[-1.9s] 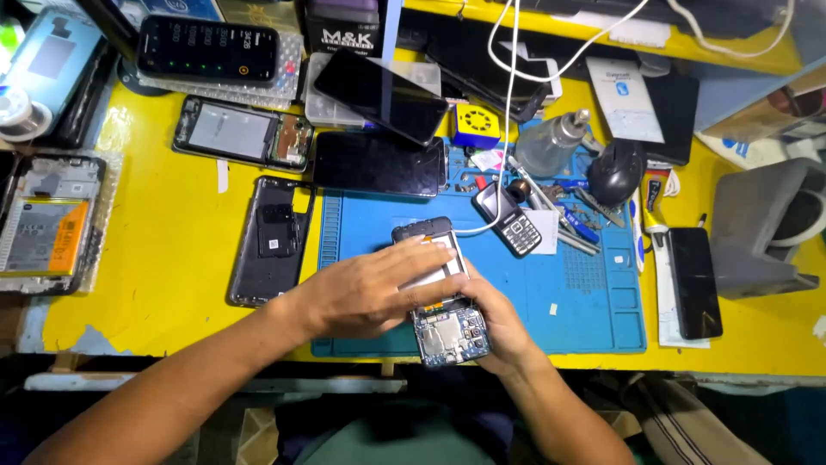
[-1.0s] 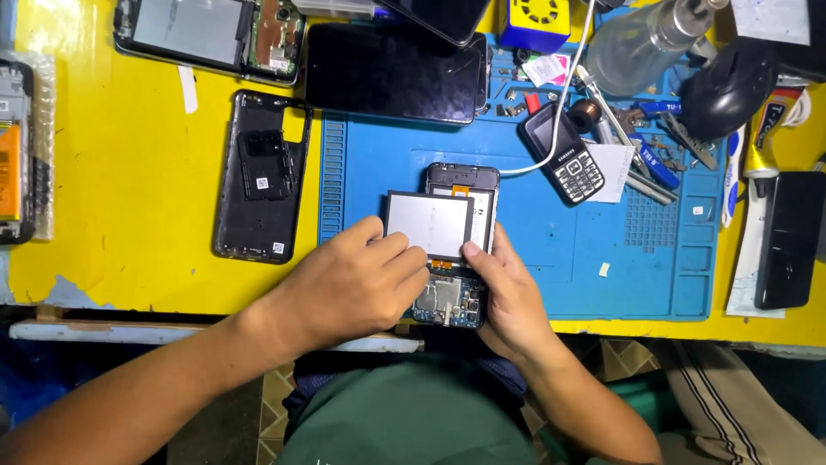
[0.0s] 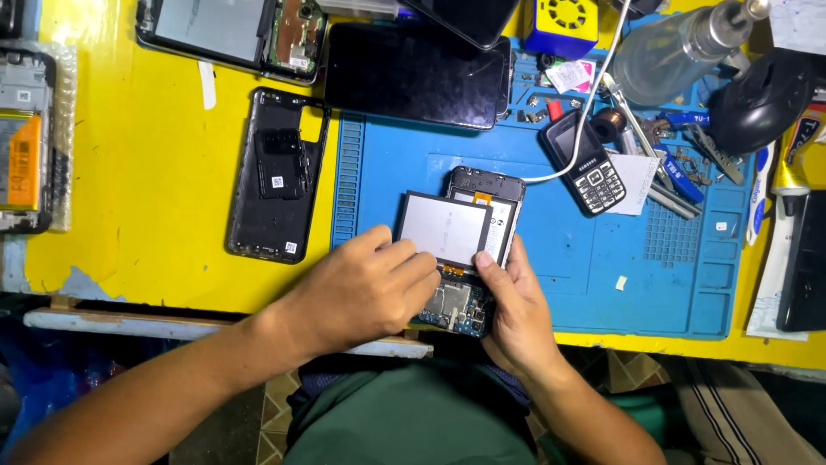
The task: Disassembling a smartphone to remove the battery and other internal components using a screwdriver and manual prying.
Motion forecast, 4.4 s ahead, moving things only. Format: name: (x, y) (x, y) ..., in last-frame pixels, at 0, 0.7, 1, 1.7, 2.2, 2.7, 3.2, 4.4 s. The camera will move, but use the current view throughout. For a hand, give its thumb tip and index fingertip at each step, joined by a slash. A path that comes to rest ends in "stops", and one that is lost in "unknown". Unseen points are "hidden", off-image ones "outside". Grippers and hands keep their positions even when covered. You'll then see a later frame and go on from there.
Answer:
opened Samsung smartphone with orange ribbon cable: (472, 252) (484, 255) (511, 249) (512, 250) (501, 247) (502, 242) (504, 241) (455, 252)
flat silver battery with black edges: (443, 230) (434, 246) (281, 168) (135, 118) (538, 254) outside hidden hidden
left hand: (426, 279)/(426, 280) (406, 281)/(436, 225) (287, 226)/(267, 132) (164, 162)/(109, 89) (504, 256)/(513, 274) outside outside (486, 282)/(529, 281)
right hand: (484, 253)/(478, 217) (512, 246)/(482, 213) (545, 242)/(500, 209) (548, 244)/(498, 212) (546, 246)/(500, 236) (552, 231)/(490, 212) (542, 253)/(517, 224) (651, 161)/(641, 165)

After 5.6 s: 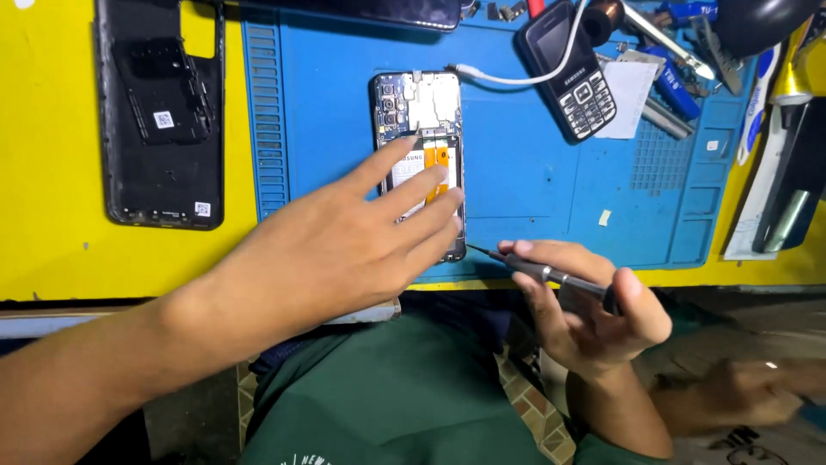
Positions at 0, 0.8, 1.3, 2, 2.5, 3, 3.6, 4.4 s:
silver precision screwdriver: (549, 274) (519, 265) (523, 263) (521, 278) (536, 288) (543, 298) (518, 290) (515, 282)
left hand: (413, 230)/(452, 211) (375, 266)/(386, 251) (379, 265)/(383, 247) (422, 230)/(407, 259) (440, 231)/(437, 257) (439, 222)/(430, 255) (451, 246)/(428, 241) (443, 238)/(443, 253)
right hand: (530, 280)/(629, 283) (483, 270)/(560, 277) (553, 264)/(582, 261) (501, 301)/(524, 305) (526, 306)/(547, 320) (548, 302)/(620, 318) (509, 303)/(562, 313) (543, 292)/(573, 267)

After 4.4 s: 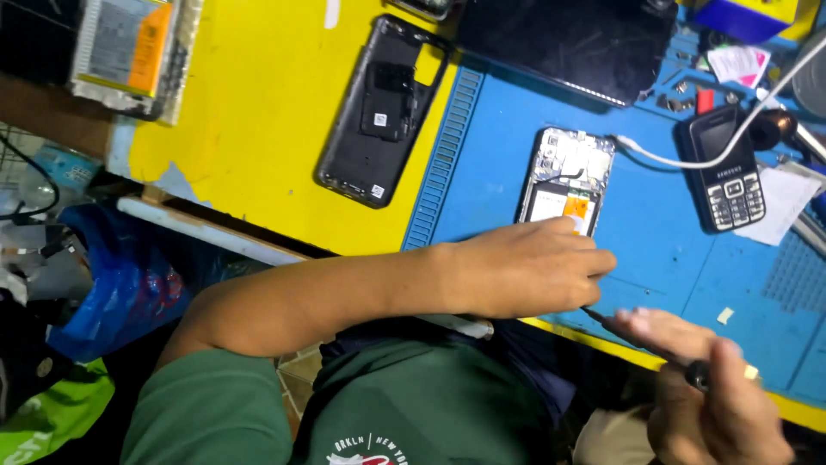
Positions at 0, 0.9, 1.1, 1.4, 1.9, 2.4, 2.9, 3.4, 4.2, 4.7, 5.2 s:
silver precision screwdriver: (645, 342) (648, 351) (651, 357) (706, 363) (641, 349) (617, 338) (608, 337) (616, 327) (612, 330) (610, 328) (620, 315)
left hand: (564, 287)/(560, 300) (571, 286)/(550, 300) (583, 283)/(546, 305) (589, 296)/(556, 314) (578, 237)/(556, 225) (556, 221)/(533, 216) (558, 220)/(543, 223) (544, 195)/(553, 214) (554, 220)/(529, 217) (553, 206)/(539, 219) (549, 210)/(533, 220)
right hand: (667, 363)/(729, 338) (661, 377)/(668, 386) (662, 384)/(660, 383) (723, 395)/(781, 402) (630, 351)/(710, 372) (613, 344)/(678, 352) (564, 348)/(625, 363) (645, 347)/(671, 326) (572, 385)/(638, 350) (592, 346)/(640, 353) (641, 339)/(689, 319)

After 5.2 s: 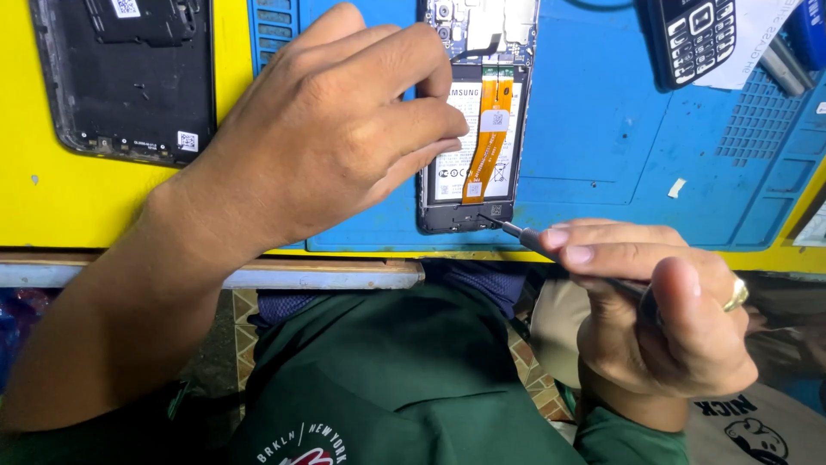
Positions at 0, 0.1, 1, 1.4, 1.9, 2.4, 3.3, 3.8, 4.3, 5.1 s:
silver precision screwdriver: (570, 258) (567, 262) (565, 259) (567, 273) (559, 262) (543, 272) (538, 283) (539, 293) (544, 283) (531, 259)
left hand: (454, 108)/(432, 134) (458, 109)/(433, 136) (454, 115)/(445, 131) (459, 140)/(431, 138) (459, 144)/(429, 138) (454, 138)/(432, 143) (462, 193)/(456, 186) (453, 195)/(439, 182) (442, 182)/(449, 179) (448, 200)/(450, 193)
right hand: (598, 274)/(678, 271) (578, 271)/(658, 278) (570, 275)/(648, 264) (584, 327)/(592, 319) (642, 320)/(630, 292) (627, 302)/(604, 287) (501, 362)/(557, 310) (500, 344)/(545, 327) (523, 312)/(549, 313) (513, 286)/(540, 286)

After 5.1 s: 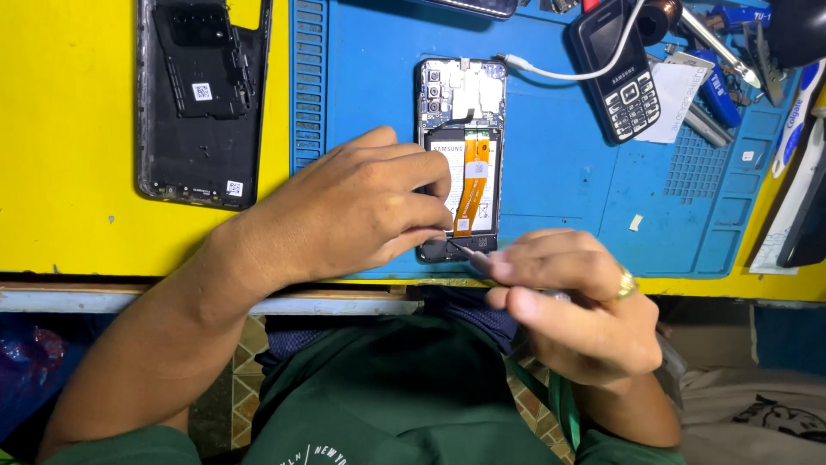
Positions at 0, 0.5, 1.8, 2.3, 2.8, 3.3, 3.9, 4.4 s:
silver precision screwdriver: (503, 273) (506, 283) (483, 267) (471, 274) (472, 269) (477, 271) (504, 301) (481, 287)
left hand: (441, 234)/(442, 229) (443, 233)/(441, 226) (420, 243)/(414, 233) (418, 247)/(419, 234) (395, 247)/(423, 243) (402, 250)/(399, 240) (423, 250)/(438, 239) (424, 249)/(422, 244)
right hand: (492, 296)/(510, 291) (471, 321)/(504, 300) (521, 290)/(538, 266) (449, 301)/(469, 287) (447, 334)/(453, 288) (444, 338)/(457, 296) (509, 324)/(482, 321) (506, 302)/(507, 292)

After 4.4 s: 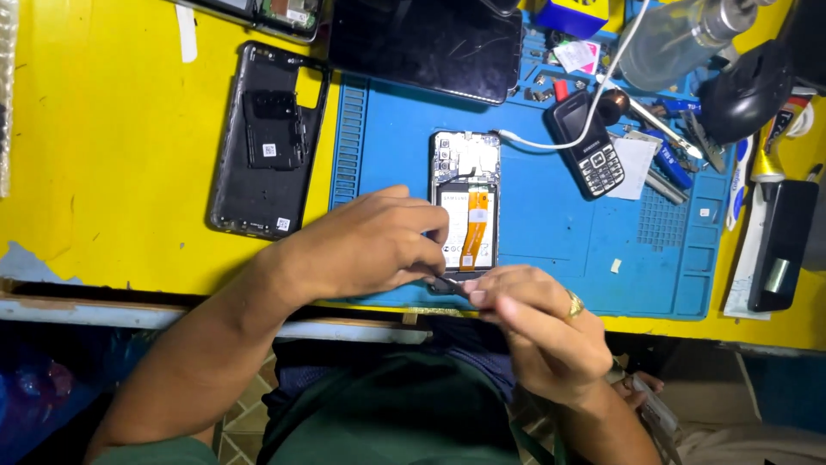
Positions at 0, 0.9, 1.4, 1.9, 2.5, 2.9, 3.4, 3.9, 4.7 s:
opened Samsung smartphone with orange ribbon cable: (463, 211) (463, 211) (463, 211) (463, 211) (463, 211) (463, 211) (463, 211) (463, 207) (431, 207)
silver precision screwdriver: (480, 298) (472, 304) (483, 320) (473, 327) (461, 311) (472, 282) (492, 302) (597, 203) (529, 237)
left hand: (432, 280)/(431, 277) (433, 281)/(437, 276) (348, 214)/(363, 204) (389, 281)/(393, 266) (415, 288)/(411, 274) (426, 273)/(423, 270) (429, 272)/(424, 283) (510, 277)/(449, 221) (426, 276)/(419, 133)
right hand: (501, 314)/(500, 299) (497, 324)/(488, 300) (452, 353)/(475, 316) (468, 347)/(473, 306) (483, 352)/(457, 345) (478, 316)/(487, 280) (516, 306)/(533, 301) (595, 205)/(622, 154) (476, 183)/(465, 165)

